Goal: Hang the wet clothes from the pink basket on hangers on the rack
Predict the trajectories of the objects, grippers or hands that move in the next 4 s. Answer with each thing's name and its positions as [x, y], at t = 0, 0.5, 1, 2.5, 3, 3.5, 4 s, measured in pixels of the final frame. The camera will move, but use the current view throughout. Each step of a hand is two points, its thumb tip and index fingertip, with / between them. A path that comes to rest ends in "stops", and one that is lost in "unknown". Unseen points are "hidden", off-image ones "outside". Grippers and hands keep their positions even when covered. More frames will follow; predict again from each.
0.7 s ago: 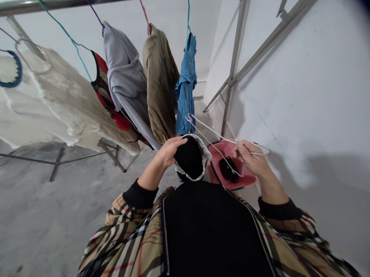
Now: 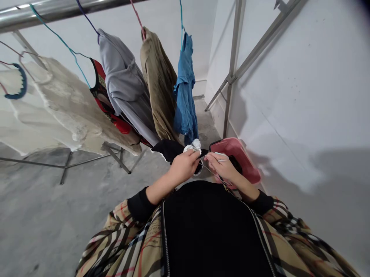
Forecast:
black top with white lace collar: [176, 151] [199, 157] [194, 158] [190, 158] [189, 157] [186, 155] [185, 154]
white wire hanger: [215, 169] [214, 142] [221, 140] [183, 138] [181, 137] [177, 138] [175, 138]
left hand: [198, 159]/[200, 157] [189, 149]/[193, 143] [189, 149]/[191, 142] [156, 149]/[155, 145] [153, 149]/[151, 145] [151, 149]/[149, 147] [149, 148]/[148, 145]
right hand: [208, 154]/[206, 163] [221, 143]/[222, 141] [203, 158]/[202, 154] [225, 145]/[225, 142] [227, 142]/[225, 139] [229, 141]/[224, 137] [231, 142]/[224, 138]

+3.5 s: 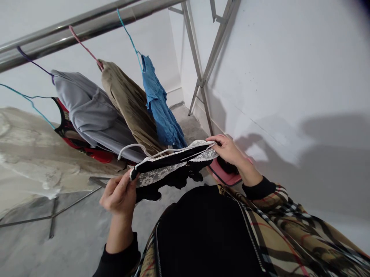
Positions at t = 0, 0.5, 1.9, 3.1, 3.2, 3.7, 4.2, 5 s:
black top with white lace collar: [172, 169] [172, 168] [177, 165] [181, 168] [183, 167] [189, 170] [186, 175] [174, 243]
white wire hanger: [159, 155] [157, 155] [159, 157] [176, 152] [179, 150] [179, 156] [176, 162] [176, 224]
left hand: [134, 174]/[132, 172] [132, 173]/[130, 172] [143, 177]/[142, 173] [155, 169]/[153, 161] [150, 166]/[148, 160] [158, 163]/[159, 159] [154, 167]/[160, 159] [179, 230]/[184, 221]
right hand: [210, 143]/[205, 141] [213, 143]/[206, 141] [215, 138]/[211, 134] [214, 155]/[215, 160] [219, 154]/[217, 157] [219, 163]/[217, 165] [218, 164]/[218, 167] [207, 207]/[208, 208]

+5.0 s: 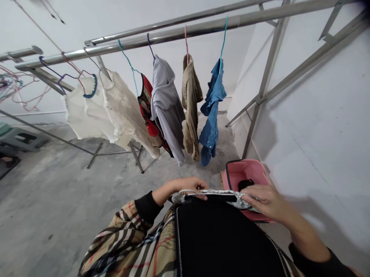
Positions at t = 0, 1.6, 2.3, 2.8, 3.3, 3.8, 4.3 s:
black top with white lace collar: [214, 200] hidden hidden [229, 92] stops
white wire hanger: [211, 193] hidden hidden hidden hidden [99, 58] [99, 58]
left hand: [206, 202]/[210, 199] [188, 197]/[188, 188] [194, 197]/[193, 189] [183, 186]/[182, 179] [124, 158]/[125, 154] [120, 143]/[122, 140] [135, 134]/[129, 128]

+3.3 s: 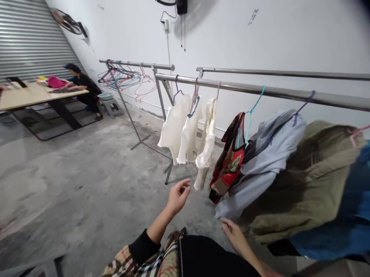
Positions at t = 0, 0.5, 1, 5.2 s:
left hand: [190, 188]/[190, 182] [193, 169]/[194, 164] [210, 167]/[203, 154] [167, 131]/[161, 135]
right hand: [222, 224]/[219, 222] [234, 191]/[235, 187] [246, 189]/[256, 188] [209, 227]/[205, 226]

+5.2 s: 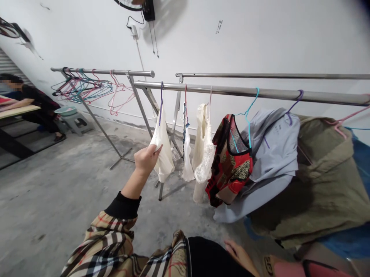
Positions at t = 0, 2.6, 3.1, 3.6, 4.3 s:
plain white sleeveless top: [162, 146] outside hidden hidden hidden
left hand: [160, 147]/[154, 153] [233, 234]/[232, 228] [232, 220]/[229, 217] [186, 143]/[174, 132] [189, 141]/[181, 143]
right hand: [226, 246]/[220, 245] outside unknown

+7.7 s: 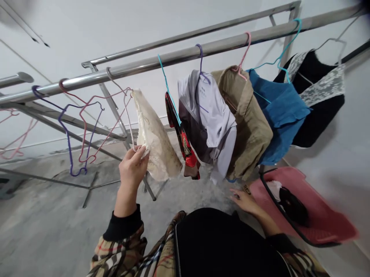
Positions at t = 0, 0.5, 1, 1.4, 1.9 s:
cream lace top: [155, 138] [154, 140] [152, 143] [149, 141] [141, 145]
left hand: [147, 153]/[146, 148] [138, 158]/[138, 151] [130, 155]/[132, 154] [137, 155]/[135, 150] [129, 155]/[124, 155]
right hand: [231, 196]/[229, 190] [228, 199]/[225, 195] stops

